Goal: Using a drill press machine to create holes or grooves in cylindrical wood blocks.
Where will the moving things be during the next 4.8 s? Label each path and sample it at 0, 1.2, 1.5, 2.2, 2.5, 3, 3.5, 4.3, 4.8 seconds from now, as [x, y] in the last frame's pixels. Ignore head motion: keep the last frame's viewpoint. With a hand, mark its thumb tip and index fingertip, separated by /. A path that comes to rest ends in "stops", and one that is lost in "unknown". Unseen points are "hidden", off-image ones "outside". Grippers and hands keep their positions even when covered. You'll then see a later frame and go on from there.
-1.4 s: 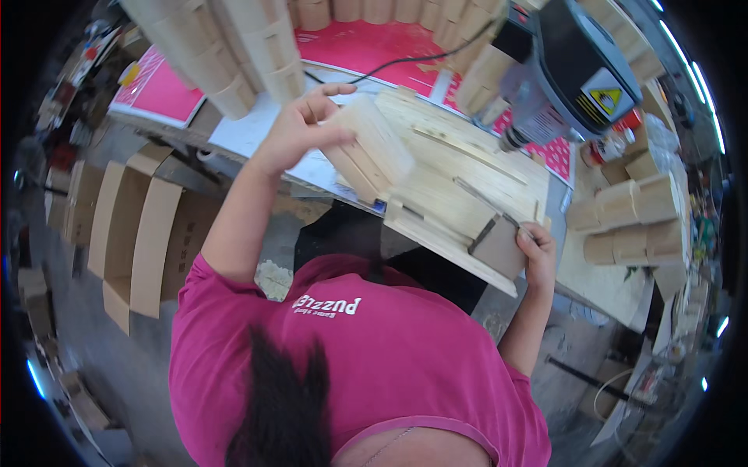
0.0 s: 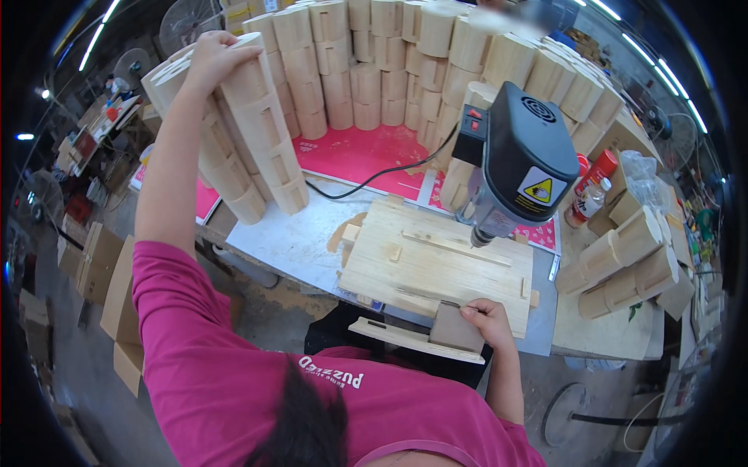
grooved cylindrical wood block: [388, 18] [435, 35] [434, 33] [432, 34] [434, 33] [434, 34] [428, 34] [361, 200] [383, 281]
wooden jig with metal guide: [435, 330] [438, 334] [441, 331] [440, 330] [440, 329] [440, 331] [439, 328] [444, 310] [452, 301]
left hand: [257, 51]/[237, 48] [437, 50]/[408, 28] [445, 48]/[409, 27] [448, 40]/[415, 27] [447, 41]/[413, 13] [448, 33]/[424, 8] [441, 37]/[411, 17] [359, 175]/[367, 157] [390, 271]/[398, 256]
right hand: [463, 311]/[462, 311] [458, 315]/[459, 316] [456, 315]/[458, 316] [456, 314]/[458, 315] [457, 313]/[457, 315] [455, 315]/[457, 317] [455, 314]/[457, 316] [492, 313]/[495, 300] [491, 305]/[494, 292]

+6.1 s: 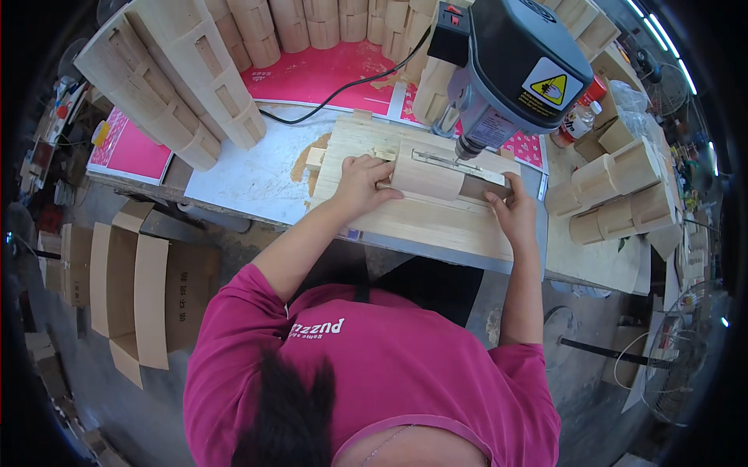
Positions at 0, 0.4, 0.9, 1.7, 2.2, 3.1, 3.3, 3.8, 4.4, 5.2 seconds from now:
grooved cylindrical wood block: [429, 172] [426, 173] [423, 174] [450, 179] [447, 179] [449, 179] [451, 179] [325, 215] [361, 229] [441, 179]
wooden jig with metal guide: [458, 187] [464, 191] [462, 192] [485, 199] [483, 198] [485, 197] [486, 198] [441, 274] [434, 255] [472, 198]
drill press lever with red knob: [582, 76] [582, 76] [555, 173] [585, 75] [553, 179] [588, 76] [587, 90] stops
left hand: [397, 197]/[395, 168] [393, 199]/[394, 173] [392, 199]/[390, 175] [416, 202]/[415, 176] [417, 203]/[416, 178] [421, 203]/[420, 177] [424, 201]/[422, 175] [308, 196]/[302, 200] [340, 202]/[334, 218] [408, 207]/[406, 170]
right hand: [488, 195]/[507, 180] [597, 64]/[595, 48] [553, 163]/[550, 157] [575, 56]/[576, 69] [543, 172]/[538, 176] [573, 67]/[561, 63] [524, 156]/[529, 139] [481, 253]/[479, 246] [491, 251]/[492, 237] [493, 197]/[499, 179]

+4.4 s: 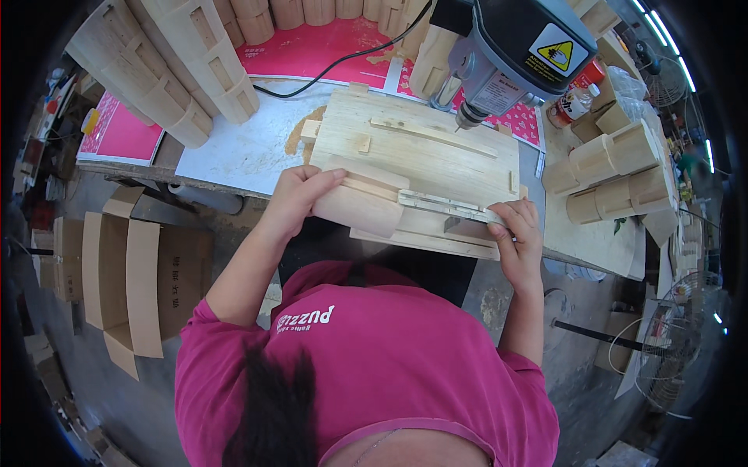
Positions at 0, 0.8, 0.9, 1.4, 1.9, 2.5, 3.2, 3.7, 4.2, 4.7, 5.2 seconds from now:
grooved cylindrical wood block: [360, 198] [441, 151] [435, 144] [428, 145] [423, 148] [424, 147] [447, 151] [451, 151] [454, 152] [428, 178] [308, 166]
wooden jig with metal guide: [435, 226] [472, 171] [469, 165] [465, 165] [461, 166] [462, 166] [482, 170] [488, 170] [492, 173] [465, 205] [433, 245]
drill press lever with red knob: [594, 70] [594, 70] [594, 70] [596, 69] [571, 129] [562, 143] [567, 129] [526, 159] [591, 55] [592, 65] [592, 65]
left hand: [339, 171]/[332, 188] [407, 179]/[405, 141] [401, 172]/[401, 136] [394, 172]/[396, 144] [390, 173]/[392, 144] [391, 174]/[393, 146] [412, 177]/[413, 150] [419, 178]/[420, 149] [421, 178]/[421, 148] [396, 192]/[395, 171] [274, 146]/[287, 150]
right hand: [493, 223]/[494, 209] [493, 171]/[500, 153] [488, 162]/[494, 145] [607, 68]/[603, 59] [571, 118]/[565, 121] [556, 138]/[547, 133] [563, 124]/[554, 130] [522, 156]/[517, 151] [581, 48]/[577, 46] [492, 201]/[495, 186] [470, 224]/[470, 225]

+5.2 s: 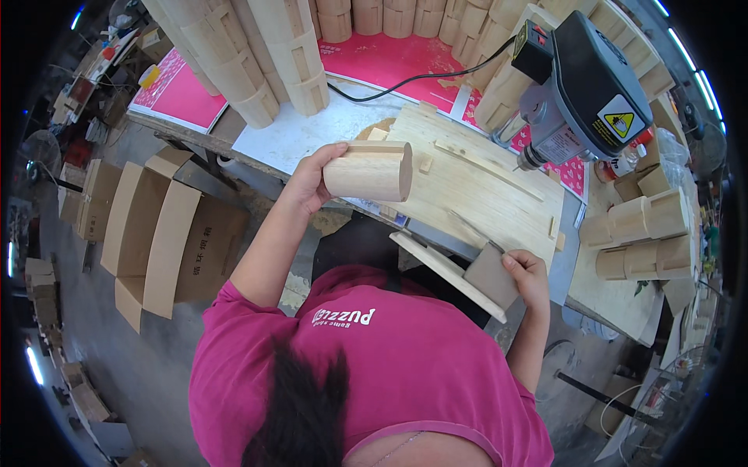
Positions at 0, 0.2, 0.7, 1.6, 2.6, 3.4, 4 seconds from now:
grooved cylindrical wood block: [368, 170] [371, 183] [442, 218] [482, 173] [483, 174] [502, 184] [503, 185]
wooden jig with metal guide: [467, 271] [463, 268] [483, 240] [512, 201] [515, 202] [531, 210] [527, 211]
drill press lever with red knob: [642, 137] [642, 137] [642, 137] [642, 137] [590, 203] [645, 121] [567, 208]
left hand: [340, 144]/[350, 151] [347, 154]/[347, 168] [421, 190]/[411, 199] [446, 193]/[453, 160] [447, 192]/[447, 171] [466, 201]/[471, 175] [464, 201]/[473, 174]
right hand: [506, 258]/[505, 259] [519, 276]/[524, 263] [517, 254]/[523, 238] [531, 202]/[540, 185] [585, 203]/[586, 188] [639, 104]/[636, 108] [557, 201]/[557, 191]

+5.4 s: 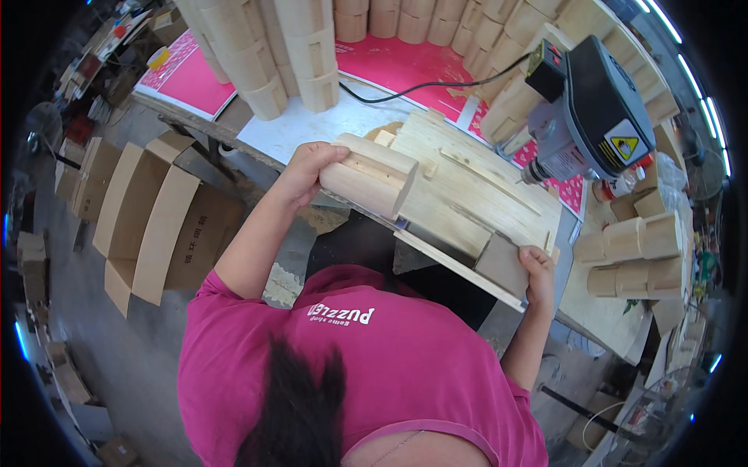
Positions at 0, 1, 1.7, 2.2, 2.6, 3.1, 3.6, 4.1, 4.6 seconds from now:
grooved cylindrical wood block: [368, 176] [286, 106] stops
grooved cylindrical wood block: hidden outside outside outside [449, 23] [421, 191] [426, 197] [462, 208] [492, 195]
wooden jig with metal guide: [477, 262] [488, 263] [482, 270] [484, 270] [477, 278] [485, 233] [489, 236] [491, 237] [516, 224]
left hand: [347, 151]/[355, 158] [296, 108]/[282, 96] outside outside outside [428, 178]/[437, 164] [437, 187]/[450, 178] [445, 135]/[454, 144] [457, 221]/[464, 178]
right hand: [521, 250]/[517, 250] [529, 263]/[528, 259] [518, 262]/[516, 260] [516, 261]/[513, 258] [525, 285]/[525, 275] [527, 247]/[528, 239] [528, 249]/[529, 239] [511, 243]/[520, 234] [534, 231]/[544, 222]

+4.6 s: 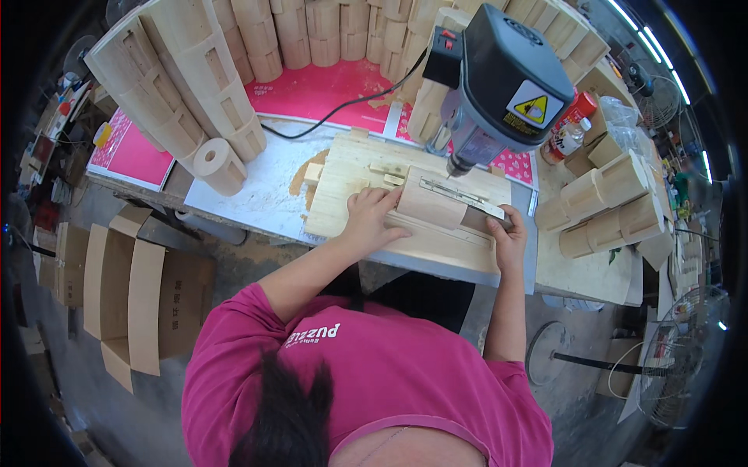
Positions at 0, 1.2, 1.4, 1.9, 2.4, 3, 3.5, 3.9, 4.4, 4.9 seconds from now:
grooved cylindrical wood block: [432, 200] [420, 192] [419, 192] [419, 192] [443, 200] [443, 202] [440, 198] [444, 198] [335, 213] [360, 224]
wooden jig with metal guide: [465, 219] [456, 209] [455, 208] [454, 209] [476, 216] [474, 217] [472, 213] [477, 213] [450, 254] [432, 246]
drill press lever with red knob: [574, 103] [584, 116] [552, 190] [510, 206] [596, 108] [509, 217] [575, 136] [569, 102] stops
left hand: [405, 234]/[400, 191] [390, 218]/[391, 192] [388, 217]/[391, 194] [391, 219]/[389, 194] [412, 222]/[416, 199] [412, 224]/[415, 199] [412, 222]/[412, 194] [422, 221]/[420, 198] [324, 205]/[315, 205] [345, 198]/[343, 211]
right hand: [487, 220]/[495, 209] [566, 112]/[567, 127] [548, 180]/[543, 181] [505, 202]/[505, 185] [565, 78]/[560, 95] [501, 208]/[500, 204] [563, 115]/[562, 126] [523, 166]/[526, 148] [486, 249]/[488, 236] [472, 250]/[474, 235]

